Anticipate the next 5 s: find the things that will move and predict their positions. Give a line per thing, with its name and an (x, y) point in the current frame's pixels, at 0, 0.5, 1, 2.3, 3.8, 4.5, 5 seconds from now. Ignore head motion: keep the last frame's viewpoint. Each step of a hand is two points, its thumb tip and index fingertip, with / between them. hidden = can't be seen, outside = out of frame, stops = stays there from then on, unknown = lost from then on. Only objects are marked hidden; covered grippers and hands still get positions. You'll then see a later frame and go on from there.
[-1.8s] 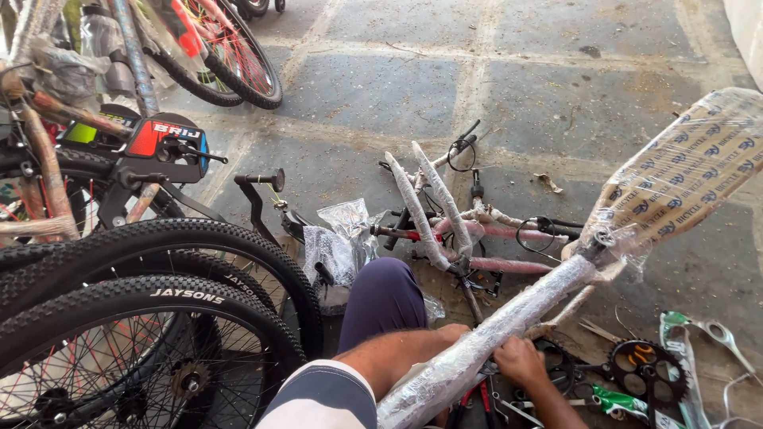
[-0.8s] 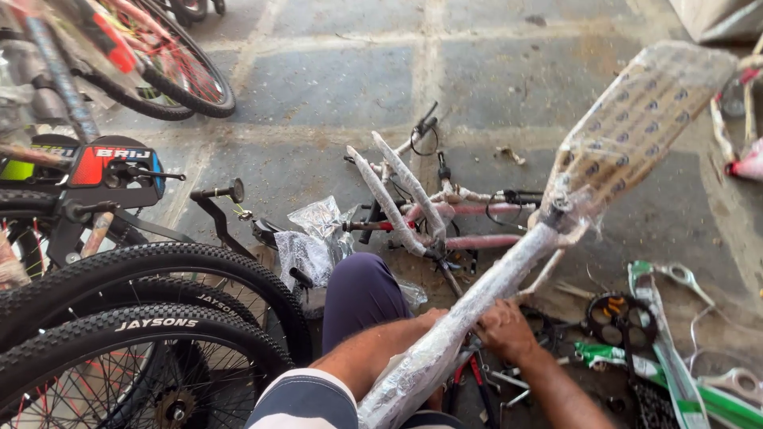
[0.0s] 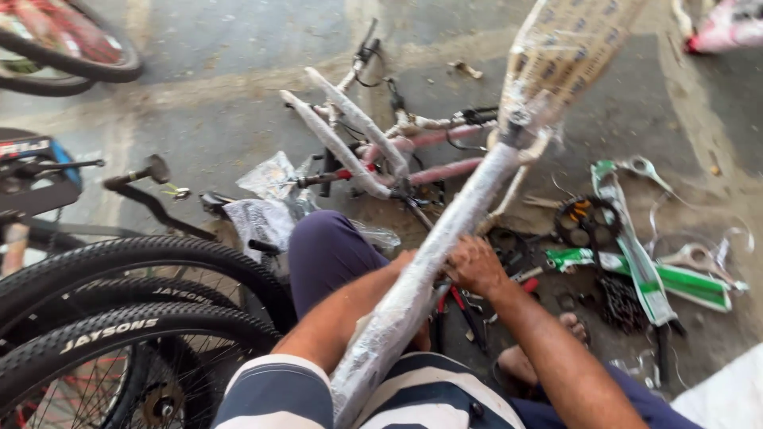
plastic-wrapped bicycle frame: (459, 220) (449, 226) (432, 250) (431, 254) stops
left hand: (448, 259)/(460, 250) (445, 267)/(453, 258) (436, 276)/(446, 265) (442, 273)/(446, 264) (442, 263)/(448, 255) stops
right hand: (438, 265)/(442, 254) (432, 271)/(454, 271) (451, 269)/(438, 265) (453, 269)/(448, 275) (441, 268)/(448, 270) (438, 269)/(443, 273) (439, 271)/(440, 271)

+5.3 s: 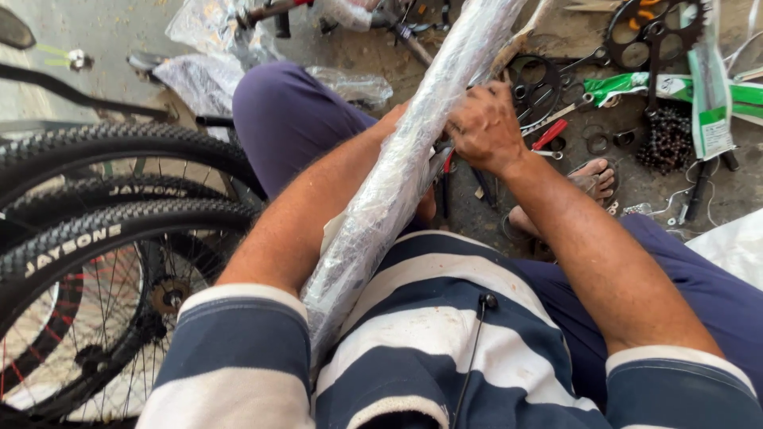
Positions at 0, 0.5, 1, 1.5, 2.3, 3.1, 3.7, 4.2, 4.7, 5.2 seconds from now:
left hand: (450, 98)/(458, 85) (440, 102)/(451, 88) (440, 106)/(450, 94) (438, 105)/(451, 94) (440, 107)/(453, 97) (444, 106)/(455, 100) (448, 104)/(459, 99) (449, 101)/(460, 96) (435, 104)/(453, 97) (428, 110)/(443, 93)
right hand: (443, 119)/(448, 122) (443, 115)/(457, 120) (453, 109)/(454, 117) (459, 118)/(467, 117) (443, 114)/(462, 126) (445, 122)/(447, 119) (439, 113)/(456, 118) (452, 117)/(461, 116) (453, 111)/(464, 110) (443, 126)/(466, 125)

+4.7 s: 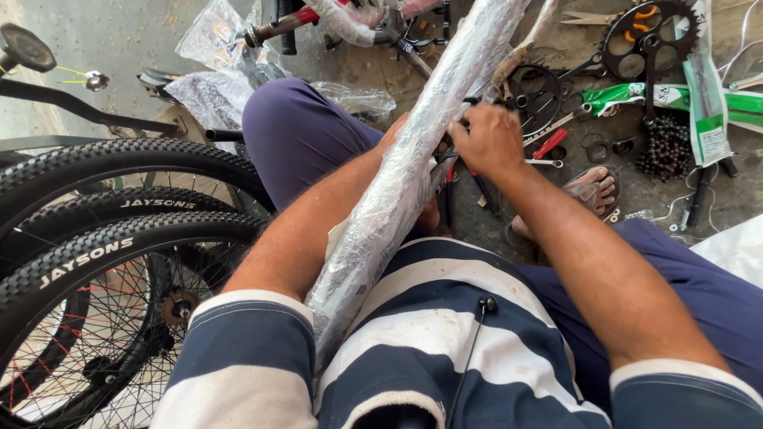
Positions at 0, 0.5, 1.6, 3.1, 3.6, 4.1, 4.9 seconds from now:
plastic-wrapped bicycle frame: (436, 105) (434, 112) (445, 112) (449, 121) (454, 119) (454, 106) (582, 142)
left hand: (435, 115)/(452, 108) (428, 121)/(442, 104) (436, 127)/(440, 118) (450, 108)/(442, 100) (451, 107)/(444, 97) outside/(462, 19) (472, 84)/(477, 74)
right hand: (452, 121)/(463, 121) (443, 136)/(465, 135) (478, 98)/(479, 85) (455, 107)/(467, 96) (459, 94)/(476, 85) (481, 108)/(474, 110) (502, 117)/(496, 108)

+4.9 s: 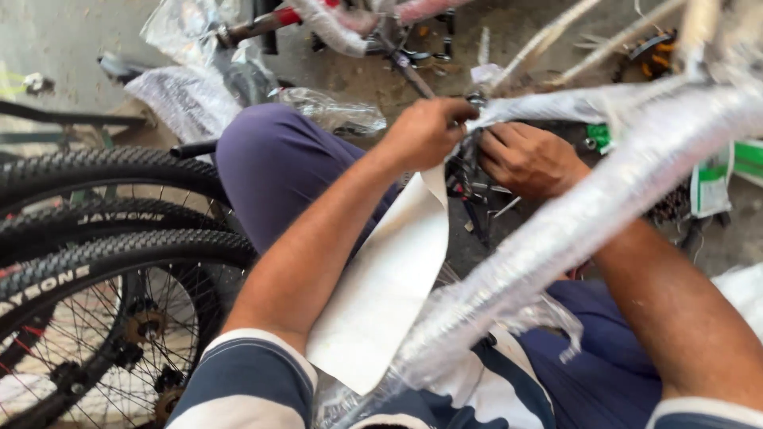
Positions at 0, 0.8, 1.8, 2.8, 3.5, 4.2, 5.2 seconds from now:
plastic-wrapped bicycle frame: (584, 209) (615, 184) (617, 183) (621, 200) (620, 199) (619, 212) (622, 214)
left hand: (471, 127)/(478, 113) (461, 135)/(463, 129) (457, 135)/(461, 129) (456, 143)/(451, 127) (470, 127)/(468, 119) (450, 149)/(458, 146) (461, 143)/(462, 138)
right hand: (501, 165)/(495, 153) (491, 152)/(491, 143) (479, 149)/(473, 139) (470, 157)/(469, 146) (470, 150)/(480, 149) (471, 159)/(471, 155) (473, 156)/(468, 148)

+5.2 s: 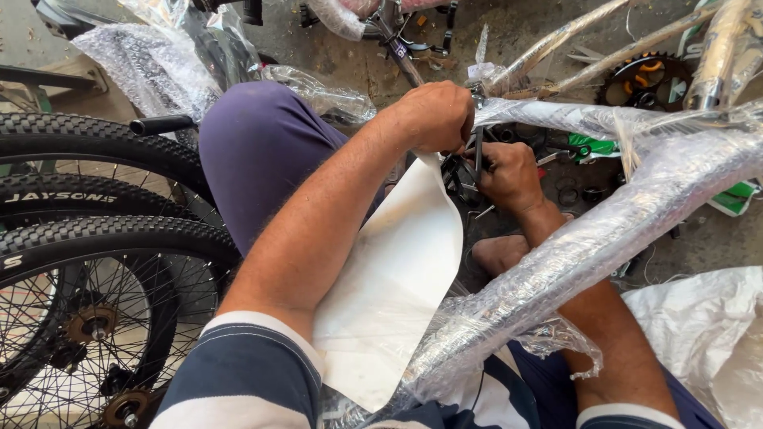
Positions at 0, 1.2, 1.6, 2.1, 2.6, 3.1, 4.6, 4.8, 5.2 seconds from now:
plastic-wrapped bicycle frame: (608, 229) (610, 237) (608, 240) (611, 244) (611, 244) (611, 246) (603, 250) (603, 257) (598, 258)
left hand: (458, 144)/(458, 139) (453, 144)/(460, 140) (461, 109)/(459, 109) (443, 136)/(451, 135) (451, 150)/(455, 142) (450, 135)/(449, 132) (468, 119)/(471, 116) (464, 121)/(467, 119) (449, 149)/(457, 148)

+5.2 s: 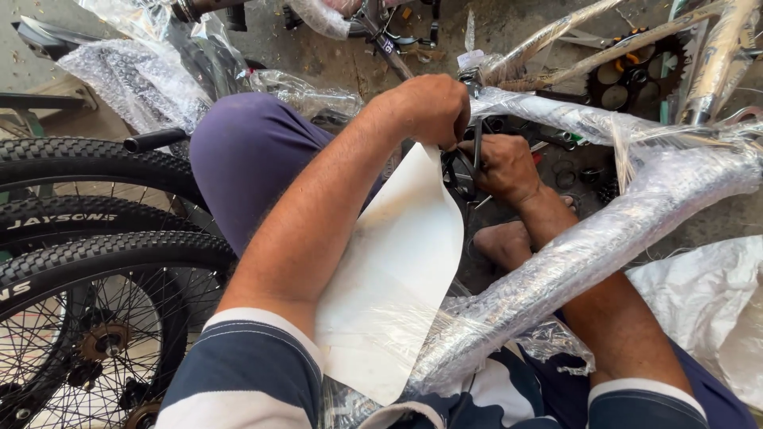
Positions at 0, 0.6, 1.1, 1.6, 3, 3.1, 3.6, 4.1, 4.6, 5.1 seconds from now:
plastic-wrapped bicycle frame: (602, 241) (603, 242) (602, 242) (605, 244) (596, 247) (596, 247) (595, 252) (593, 250) (591, 258) (594, 258)
left hand: (446, 141)/(454, 140) (460, 112)/(463, 109) (453, 135)/(448, 129) (443, 129)/(443, 127) (438, 131)/(444, 134) (440, 125)/(442, 126) (454, 113)/(457, 111) (442, 122)/(444, 123) (455, 104)/(459, 106) (463, 98)/(461, 103)

